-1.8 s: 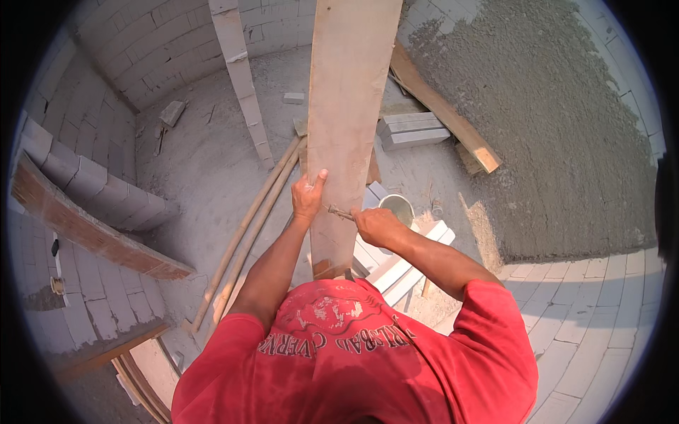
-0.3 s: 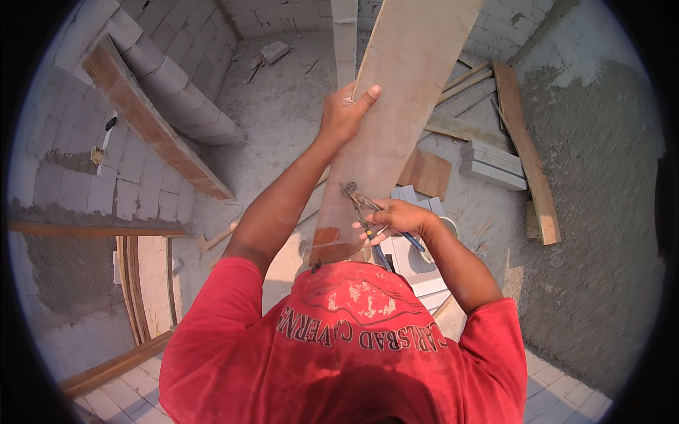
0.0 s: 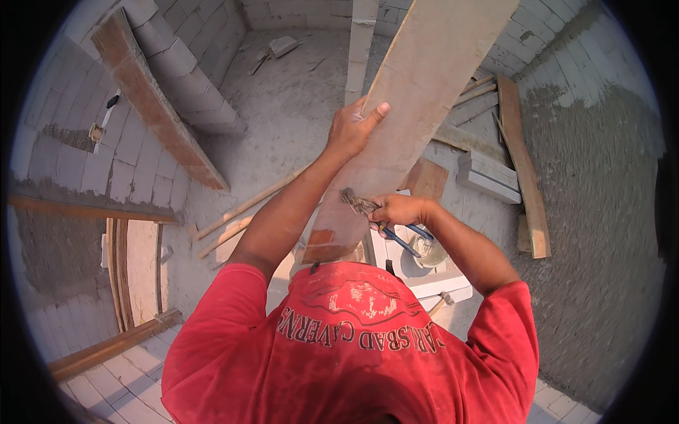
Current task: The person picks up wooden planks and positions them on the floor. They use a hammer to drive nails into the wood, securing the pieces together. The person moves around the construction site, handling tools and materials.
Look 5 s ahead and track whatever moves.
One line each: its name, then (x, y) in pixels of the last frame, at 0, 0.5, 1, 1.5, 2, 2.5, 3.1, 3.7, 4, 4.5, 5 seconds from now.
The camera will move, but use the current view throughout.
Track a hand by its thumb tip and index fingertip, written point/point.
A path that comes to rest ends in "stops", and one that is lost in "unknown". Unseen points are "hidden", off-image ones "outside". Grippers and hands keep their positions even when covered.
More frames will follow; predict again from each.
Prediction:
pale plywood board: (416, 101) (346, 121) (325, 104) (334, 139) (270, 143) (266, 172) (294, 183) (97, 134) (114, 118) (148, 133) (148, 133)
metal pincers with blue handles: (377, 216) (433, 254) (442, 268) (445, 269) (433, 279) (397, 267) hidden hidden hidden hidden hidden
left hand: (389, 105)/(380, 103) (337, 109)/(328, 111) (306, 148)/(298, 143) (289, 210)/(281, 207) (254, 220)/(247, 217) (259, 250)/(252, 247) (231, 276)/(229, 275) (113, 218)/(117, 214) (194, 330)/(199, 332) (221, 350)/(232, 347) (140, 317)/(148, 317)
right hand: (369, 215)/(361, 213) (425, 250)/(423, 249) (441, 267)/(435, 268) (443, 264)/(439, 265) (436, 272)/(436, 275) (398, 270)/(399, 270) (336, 220)/(343, 214) (77, 156)/(91, 133) (97, 126)/(110, 113) (162, 186)/(170, 177) (130, 267)/(134, 263)

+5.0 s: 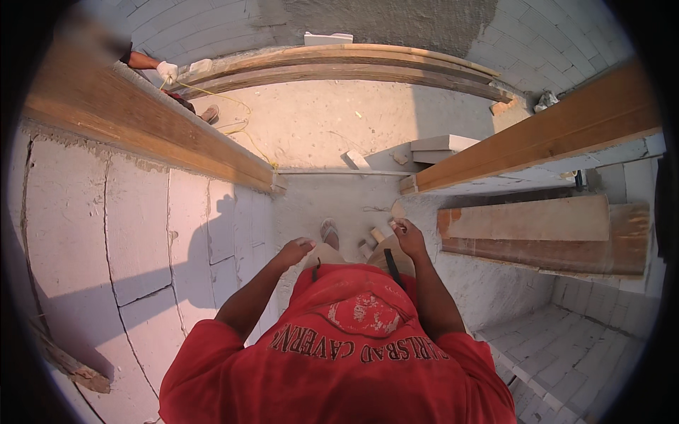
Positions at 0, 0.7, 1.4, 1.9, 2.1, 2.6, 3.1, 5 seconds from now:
left hand: (314, 243)/(313, 245) (291, 133)/(290, 139) (317, 70)/(298, 87) (280, 118)/(280, 118) (228, 100)/(228, 105) (177, 43)/(180, 48) (146, 98)/(150, 101) (94, 144)/(98, 145)
right hand: (396, 226)/(397, 222) (393, 187)/(394, 190) (386, 56)/(386, 60) outside outside outside (190, 32)/(196, 30) (96, 134)/(97, 136)

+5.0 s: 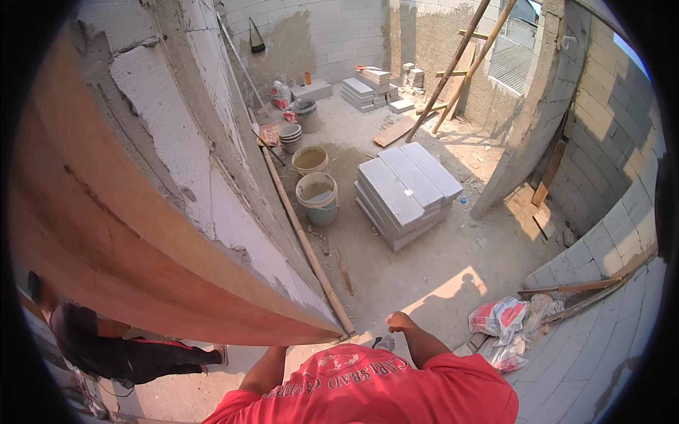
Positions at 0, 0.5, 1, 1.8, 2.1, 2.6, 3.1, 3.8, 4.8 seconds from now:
left hand: (303, 321)/(304, 323) (241, 384)/(241, 379) (254, 421)/(260, 421) outside outside outside (101, 380)/(105, 380) (128, 422)/(131, 423) (101, 406)/(102, 407)
right hand: (393, 327)/(394, 325) (321, 363)/(321, 357) (251, 357)/(260, 351) (146, 406)/(156, 411) (127, 405)/(134, 408) (118, 394)/(122, 393) (133, 365)/(137, 361) (106, 366)/(108, 365) (76, 358)/(77, 358)

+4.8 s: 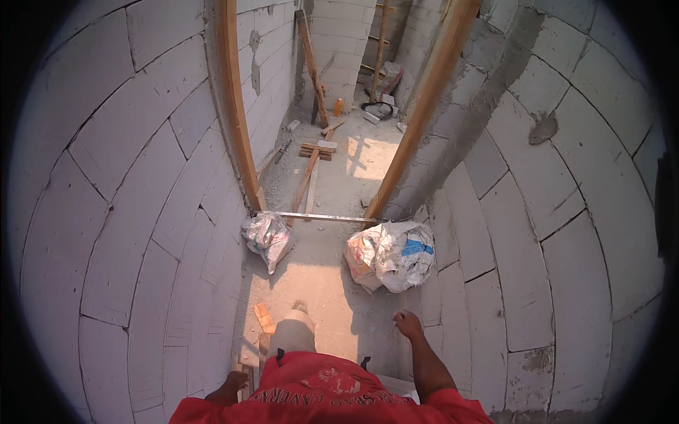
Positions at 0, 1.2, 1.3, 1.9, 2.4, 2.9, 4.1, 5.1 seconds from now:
left hand: (249, 378)/(248, 379) (321, 144)/(322, 147) (314, 139)/(313, 142) (328, 131)/(326, 132) (400, 91)/(399, 93) (448, 119)/(446, 122) (510, 138)/(509, 140) (521, 163)/(519, 163)
right hand: (394, 317)/(393, 318) (353, 180)/(359, 188) (362, 171)/(368, 178) (389, 119)/(388, 124) (432, 151)/(430, 156) (455, 158)/(457, 160) (525, 172)/(524, 174) (555, 179)/(555, 182)

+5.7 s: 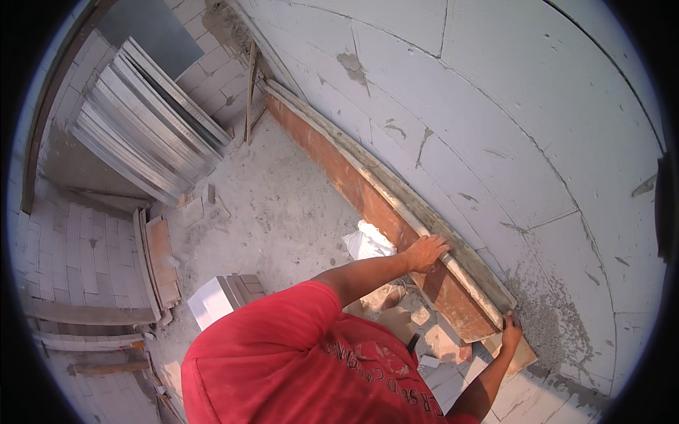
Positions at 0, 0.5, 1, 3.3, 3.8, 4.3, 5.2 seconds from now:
long yellowish wooden plank: (517, 357) (517, 357) (431, 248) (249, 38) (57, 141) (85, 137) (88, 327)
bunch of long reddish-brown formwork planks: (387, 212) (406, 208) (388, 226) (333, 153) stops
left hand: (434, 265)/(449, 246) (440, 257)/(461, 238) (421, 272)/(430, 264) (272, 47)/(259, 42) unknown
right hand: (510, 314)/(514, 315) (509, 312)/(507, 310) (495, 296)/(497, 292) unknown

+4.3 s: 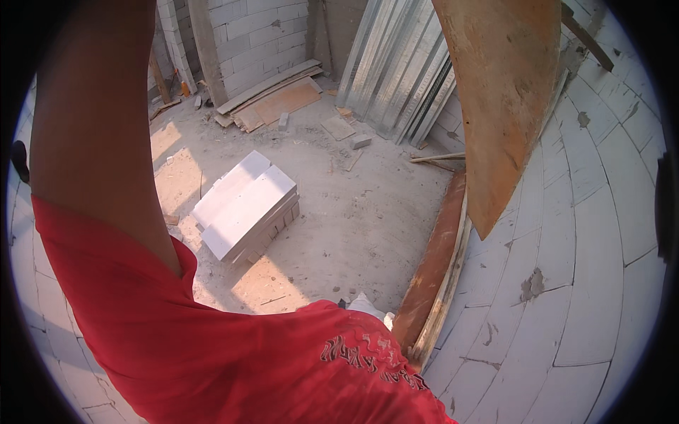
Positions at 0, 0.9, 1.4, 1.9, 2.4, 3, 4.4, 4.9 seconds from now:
long yellowish wooden plank: (504, 85) (211, 56) (210, 92) (215, 86) (213, 72) (213, 99) (205, 114) (229, 133)
right hand: (395, 359)/(404, 350) (375, 350)/(382, 348) (369, 270)/(376, 268) (301, 90)/(299, 69) (277, 82)/(266, 76) (262, 93)/(259, 93) (247, 113)/(246, 113) (246, 136)/(244, 136)

